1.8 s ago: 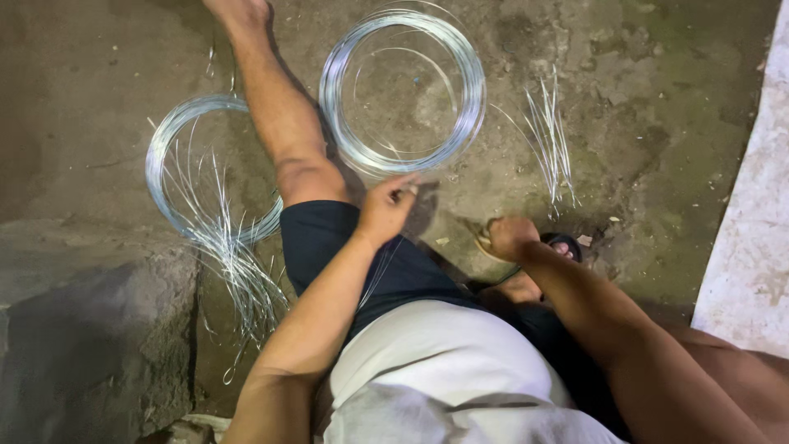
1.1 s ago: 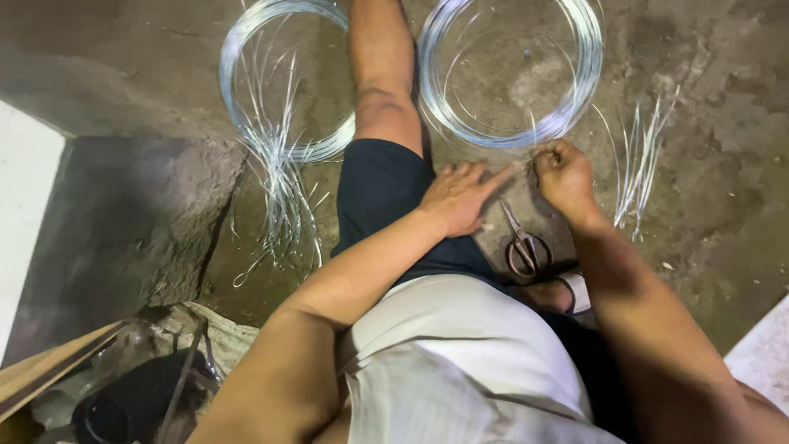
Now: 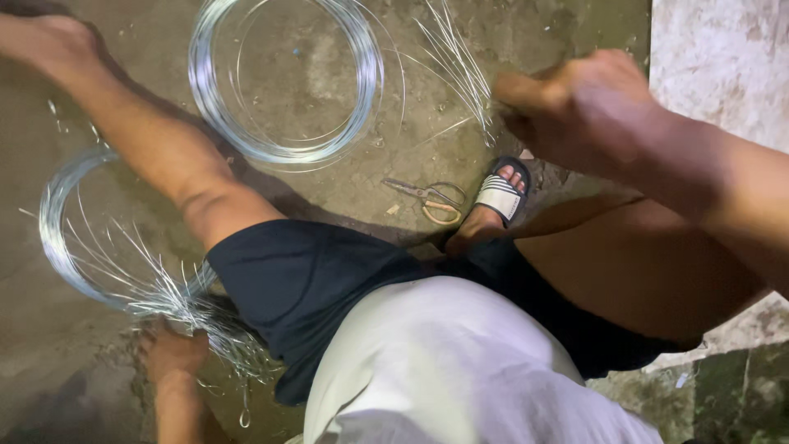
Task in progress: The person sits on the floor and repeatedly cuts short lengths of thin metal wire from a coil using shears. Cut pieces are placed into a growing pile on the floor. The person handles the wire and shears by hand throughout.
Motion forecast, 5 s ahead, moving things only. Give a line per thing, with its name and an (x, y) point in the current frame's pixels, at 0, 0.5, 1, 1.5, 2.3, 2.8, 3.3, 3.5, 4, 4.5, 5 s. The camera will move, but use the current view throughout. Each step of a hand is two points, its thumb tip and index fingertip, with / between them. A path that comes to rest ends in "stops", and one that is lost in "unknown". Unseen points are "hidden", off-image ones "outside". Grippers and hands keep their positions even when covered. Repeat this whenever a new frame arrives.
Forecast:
short looped wire piece: hidden hidden hidden (599, 110) (303, 70) (331, 111) (357, 90) (356, 85) (353, 93) (343, 99) (345, 100)
left hand: (198, 325)/(152, 307) (425, 200)/(438, 177) (493, 154)/(496, 137) (574, 133)/(604, 107) (330, 124)/(327, 94) (313, 97)/(326, 69) (349, 112)/(357, 88) (346, 129)/(327, 101) (331, 147)/(327, 126) (331, 128)/(338, 108) (334, 129)/(338, 108)
right hand: (513, 109)/(517, 104) (525, 117)/(539, 113) (501, 227)/(491, 188) (480, 213)/(478, 174) (425, 72)/(406, 47) (359, 107)/(356, 103) (369, 72)/(366, 72) (379, 36)/(381, 52) (414, 19)/(399, 56) (382, 94)/(373, 68) (383, 99)/(364, 88)

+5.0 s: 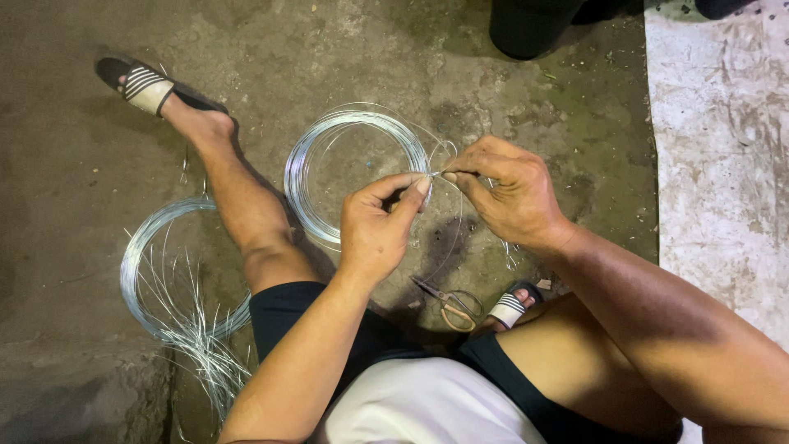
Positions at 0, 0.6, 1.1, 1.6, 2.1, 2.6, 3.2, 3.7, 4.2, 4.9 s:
short looped wire piece: (435, 173) (434, 175) (434, 171) (459, 222) (443, 186) (453, 204) (445, 193) (456, 205) (450, 200) (447, 195)
left hand: (424, 187)/(428, 180) (416, 187)/(428, 189) (422, 184)/(425, 176) (446, 229)/(450, 220) (432, 191)/(431, 178) (445, 216)/(447, 203) (435, 199)/(435, 185) (446, 215)/(449, 203) (441, 209)/(442, 195) (436, 206)/(436, 192)
right hand: (458, 175)/(449, 166) (457, 179)/(448, 166) (448, 198)/(446, 187) (469, 207)/(459, 205) (457, 203)/(454, 195) (472, 201)/(472, 193) (458, 210)/(447, 205) (470, 204)/(474, 197) (460, 209)/(451, 210) (458, 203)/(461, 198)

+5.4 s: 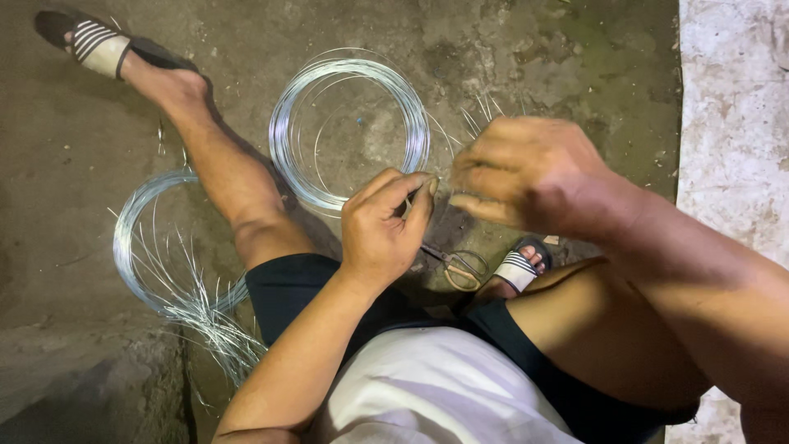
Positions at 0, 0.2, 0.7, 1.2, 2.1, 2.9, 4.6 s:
short looped wire piece: (439, 184) (443, 187) (443, 189) (442, 189) (445, 191) (441, 193) (347, 139)
left hand: (427, 192)/(428, 179) (432, 194)/(435, 183) (431, 199)/(433, 189) (430, 199)/(429, 187) (437, 207)/(435, 198) (431, 208)/(429, 198) (347, 145)/(355, 143)
right hand: (459, 199)/(459, 179) (460, 193)/(463, 184) (459, 182)/(454, 173) (460, 198)/(459, 183) (458, 194)/(460, 192) (458, 205)/(462, 191) (571, 95)/(576, 53)

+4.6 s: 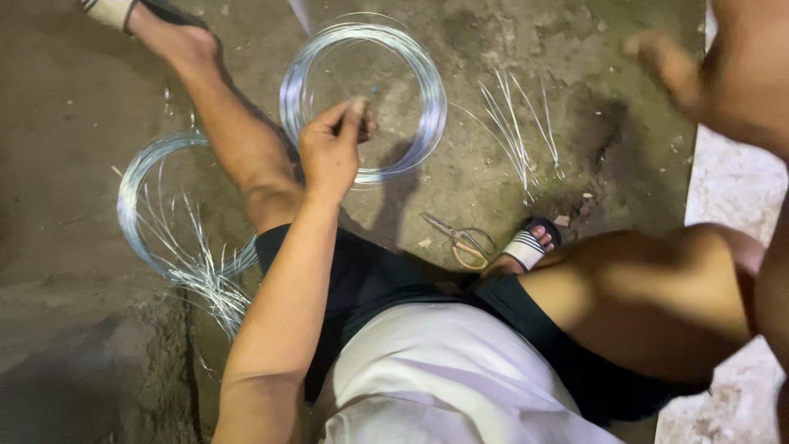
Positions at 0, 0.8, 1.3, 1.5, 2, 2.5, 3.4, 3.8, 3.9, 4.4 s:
metal shears: (460, 241) (462, 232) (420, 202) (383, 184) (382, 184) (429, 244) (440, 248) stops
short looped wire piece: (362, 104) (284, 141) (301, 149) (300, 151) (302, 153) (281, 174) (241, 286) hidden hidden hidden
left hand: (363, 110)/(371, 109) (305, 143)/(315, 138) (315, 148)/(324, 143) (319, 150)/(327, 145) (324, 154)/(330, 149) (294, 180)/(294, 174) (258, 272)/(237, 271) (391, 201)/(389, 189) stops
right hand: (617, 69)/(630, 19) (477, 246)/(480, 229) (417, 224)/(417, 219) (381, 203)/(381, 200) (377, 201)/(378, 203) (425, 246)/(435, 240) (433, 230)/(440, 224) (430, 210)/(436, 209) stops

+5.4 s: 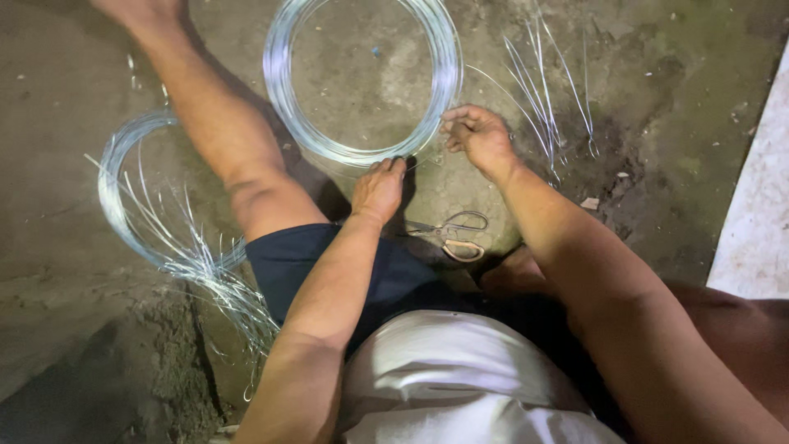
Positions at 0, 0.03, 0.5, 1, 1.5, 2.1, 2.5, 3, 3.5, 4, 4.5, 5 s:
short looped wire piece: hidden hidden hidden hidden hidden hidden hidden outside (729, 69) (668, 57) (625, 15) (602, 24)
left hand: (396, 176)/(401, 167) (396, 176)/(401, 167) (388, 185)/(388, 186) (382, 186)/(380, 187) (453, 161)/(458, 156) (556, 159)/(555, 157) (613, 133)/(633, 125) (785, 70)/outside (683, 94)/(723, 61) (645, 58)/(640, 61) (581, 30)/(602, 11) outside/(516, 4)
right hand: (448, 126)/(442, 116) (449, 126)/(444, 116) (520, 61)/(513, 58) outside outside outside outside outside (775, 118)/outside (700, 57)/outside (663, 71)/(704, 34) (659, 62)/(681, 50)

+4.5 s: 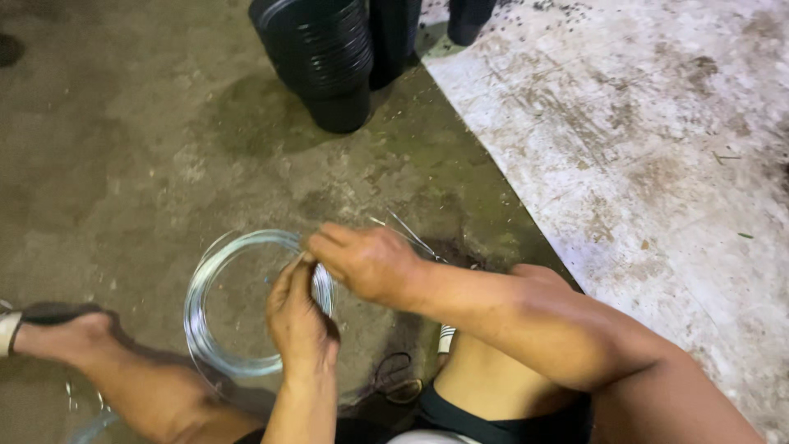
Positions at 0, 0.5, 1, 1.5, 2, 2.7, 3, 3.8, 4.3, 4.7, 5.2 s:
short looped wire piece: (304, 253) (309, 256) (308, 276) (291, 297) (290, 299) (294, 295) (291, 294) (276, 298) (265, 314) (348, 313) (355, 315)
left hand: (304, 262)/(312, 251) (270, 265)/(278, 265) (279, 281)/(281, 277) (190, 286)/(191, 284) (183, 289)/(181, 269) (182, 283)/(185, 263) (179, 282)/(182, 262) (160, 297)/(162, 279) (208, 347)/(229, 331) (340, 328)/(339, 305) (344, 338)/(344, 317)
right hand: (320, 264)/(317, 250) (332, 258)/(331, 252) (332, 280)/(329, 268) (344, 313)/(345, 305) (372, 308)/(371, 309) (392, 309)/(390, 310) (385, 309)/(388, 310) (353, 303)/(353, 309) (346, 292)/(350, 294) (362, 312)/(365, 309) (367, 307)/(376, 316)

